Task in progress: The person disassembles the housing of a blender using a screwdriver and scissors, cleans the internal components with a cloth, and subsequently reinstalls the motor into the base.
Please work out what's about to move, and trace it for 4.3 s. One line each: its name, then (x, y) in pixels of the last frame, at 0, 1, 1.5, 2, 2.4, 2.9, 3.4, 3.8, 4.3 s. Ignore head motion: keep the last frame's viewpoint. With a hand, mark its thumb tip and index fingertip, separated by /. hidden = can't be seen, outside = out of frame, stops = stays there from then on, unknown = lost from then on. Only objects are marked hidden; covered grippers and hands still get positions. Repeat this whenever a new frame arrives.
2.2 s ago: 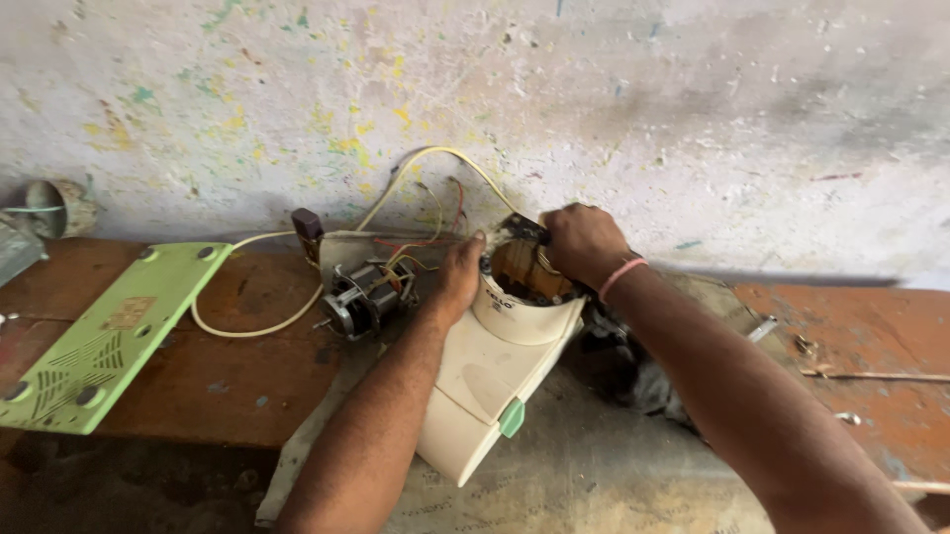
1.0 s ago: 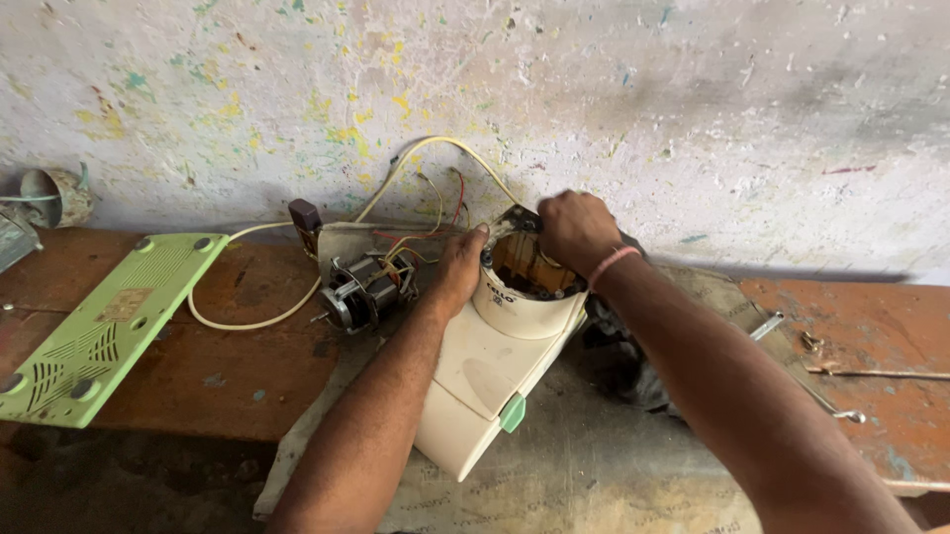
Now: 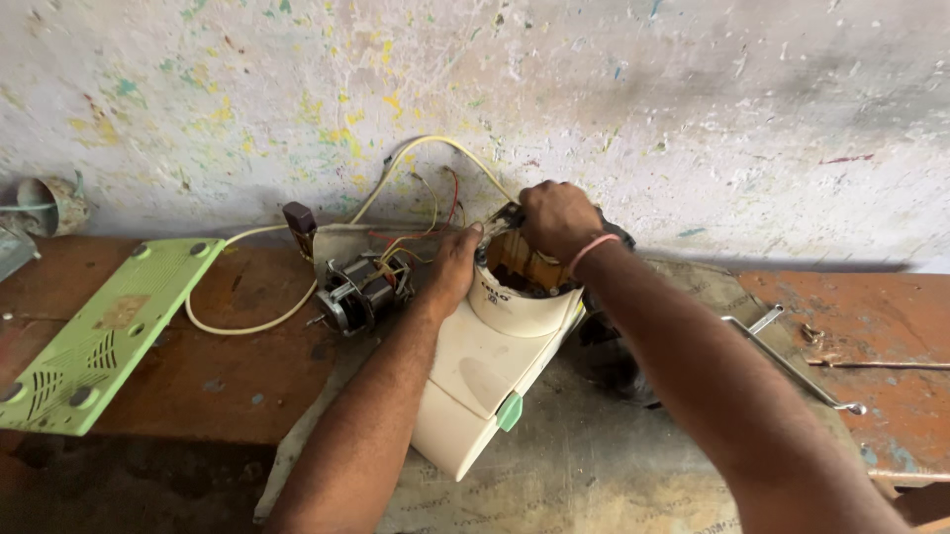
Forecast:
black cloth rag: (612, 344) (667, 249) (568, 302) (489, 324) (495, 316) (496, 322) (510, 321) (496, 329) (504, 328)
left hand: (475, 227)/(490, 233) (494, 213)/(497, 193) (448, 260)/(468, 252) (491, 296)/(480, 248) (516, 243)/(545, 229) (536, 257)/(555, 241) (538, 248)/(557, 232) (572, 272)/(557, 271) (551, 273)/(556, 272)
right hand: (541, 212)/(538, 217) (748, 177)/(725, 158) (617, 244)/(609, 243) (504, 384)/(493, 353) (622, 222)/(616, 221) (596, 232)/(591, 220) stops

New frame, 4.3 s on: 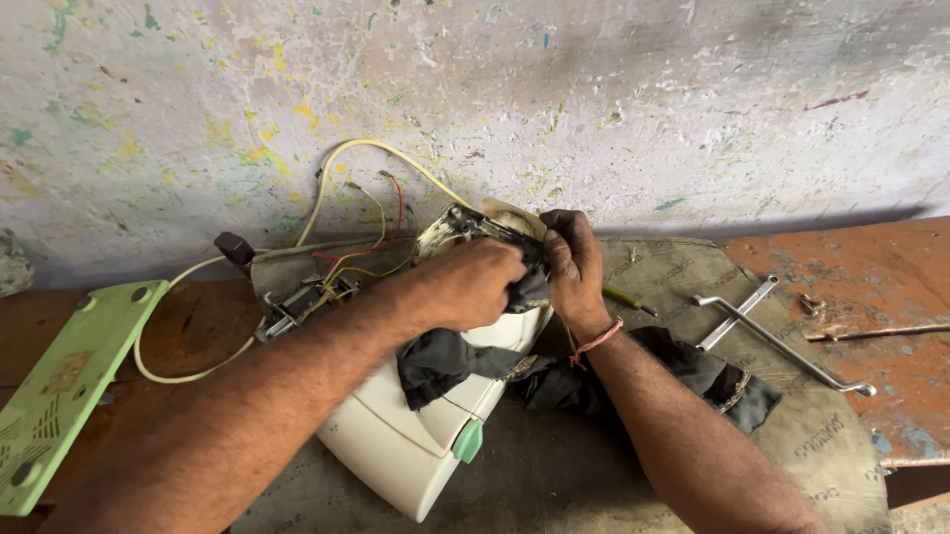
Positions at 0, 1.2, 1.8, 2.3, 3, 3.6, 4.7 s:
left hand: (502, 289)/(509, 286) (508, 281)/(518, 280) (528, 275)/(534, 269) (525, 279)/(544, 270) (509, 288)/(523, 284) (505, 291)/(517, 287) (447, 260)/(432, 255)

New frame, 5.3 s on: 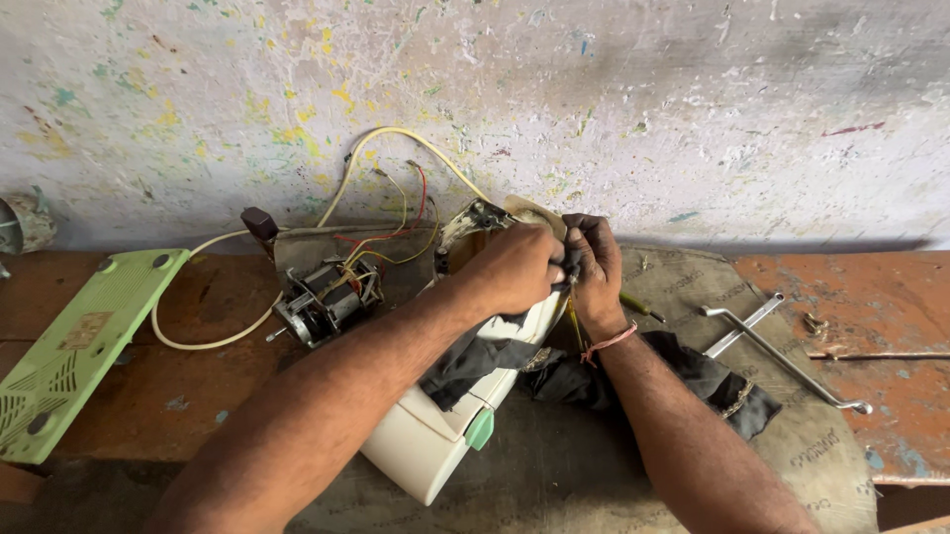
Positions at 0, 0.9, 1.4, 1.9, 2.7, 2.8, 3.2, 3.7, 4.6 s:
black cloth rag: (472, 359) (465, 347) (467, 350) (467, 349) (447, 356) (456, 363) (445, 353) stops
left hand: (560, 276)/(553, 266) (539, 273)/(544, 274) (536, 279)/(542, 280) (541, 276)/(549, 276) (443, 281)/(442, 268) (464, 299)/(469, 297) (490, 301)/(490, 292) (479, 303)/(485, 294) (476, 301)/(488, 298)

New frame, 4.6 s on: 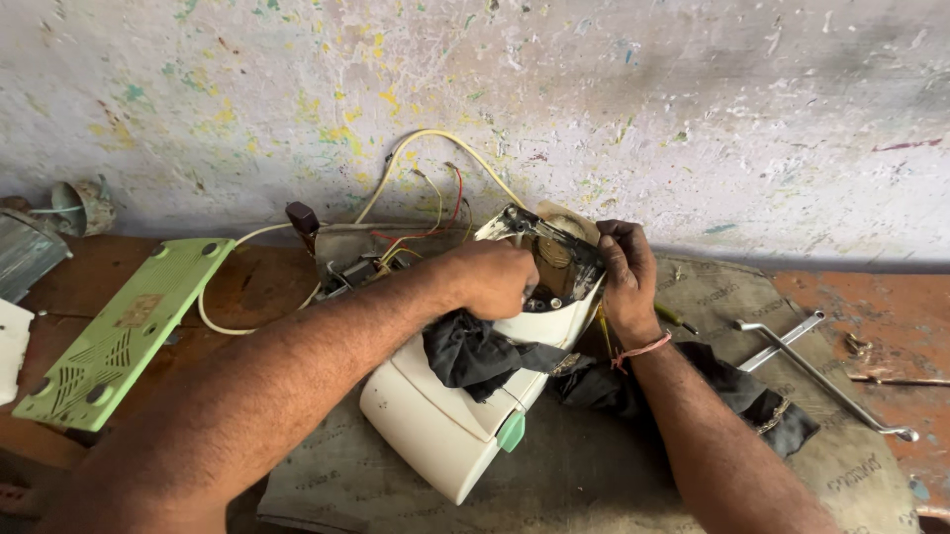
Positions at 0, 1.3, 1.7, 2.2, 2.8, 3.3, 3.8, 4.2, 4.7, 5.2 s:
black cloth rag: (478, 353) (566, 344) (565, 408) (524, 355) (566, 381) (544, 368) (549, 367) (593, 392) (502, 349) (563, 375)
left hand: (510, 300)/(521, 297) (443, 317)/(435, 307) (579, 477)/(529, 369) (475, 302)/(454, 283) (536, 354)/(534, 340) (506, 334)/(494, 318) (502, 324)/(489, 305) (578, 358)/(574, 344) (464, 308)/(461, 294) (533, 342)/(525, 311)
right hand: (606, 238)/(602, 232) (610, 347)/(618, 356) (565, 381)/(562, 380) (591, 221)/(597, 211) (580, 238)/(583, 208) stops

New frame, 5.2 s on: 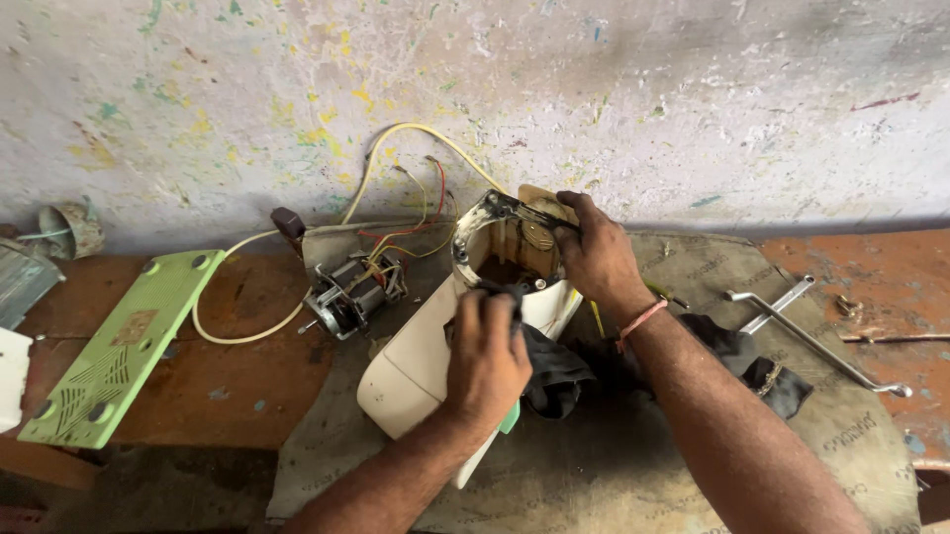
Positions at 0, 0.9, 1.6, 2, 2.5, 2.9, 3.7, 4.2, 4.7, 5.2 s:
black cloth rag: (549, 363) (598, 365) (700, 322) (714, 330) stops
electric motor with wires: (355, 294) (355, 294) (355, 294) (355, 294) (358, 292) (359, 288) (189, 124) (345, 110) (438, 121) (478, 154)
left hand: (518, 333)/(508, 303) (580, 322)/(559, 300) (358, 320)/(276, 277) (360, 323)/(323, 291) (350, 308)/(325, 290) (348, 298)/(325, 286) (161, 89)/(192, 105) (377, 40)/(357, 67) (461, 114)/(457, 51) (490, 175)/(516, 79)
right hand: (562, 234)/(564, 197) (651, 215)/(645, 194) (655, 333)/(677, 302) (623, 372)/(638, 350) (624, 370)/(636, 346) (626, 367)/(640, 346) (629, 368)/(642, 346) (633, 364)/(647, 343) stops

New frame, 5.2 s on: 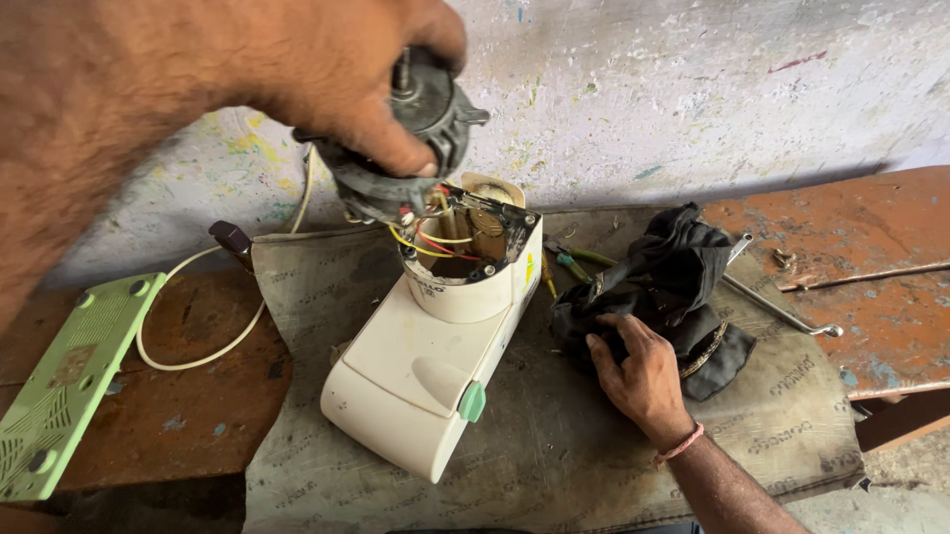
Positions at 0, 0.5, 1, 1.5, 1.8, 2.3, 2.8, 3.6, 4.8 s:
electric motor with wires: (393, 145) (453, 170) (446, 198) (446, 210) (457, 216) (451, 227) (456, 234) (454, 244) (455, 247)
left hand: (414, 166)/(432, 64) (478, 177)/(480, 96) (459, 189)/(447, 143) (451, 218)/(458, 162) (465, 216)/(469, 159) (456, 229)/(463, 179) (448, 247)/(469, 197) (463, 257)/(464, 203) (460, 263)/(460, 216)

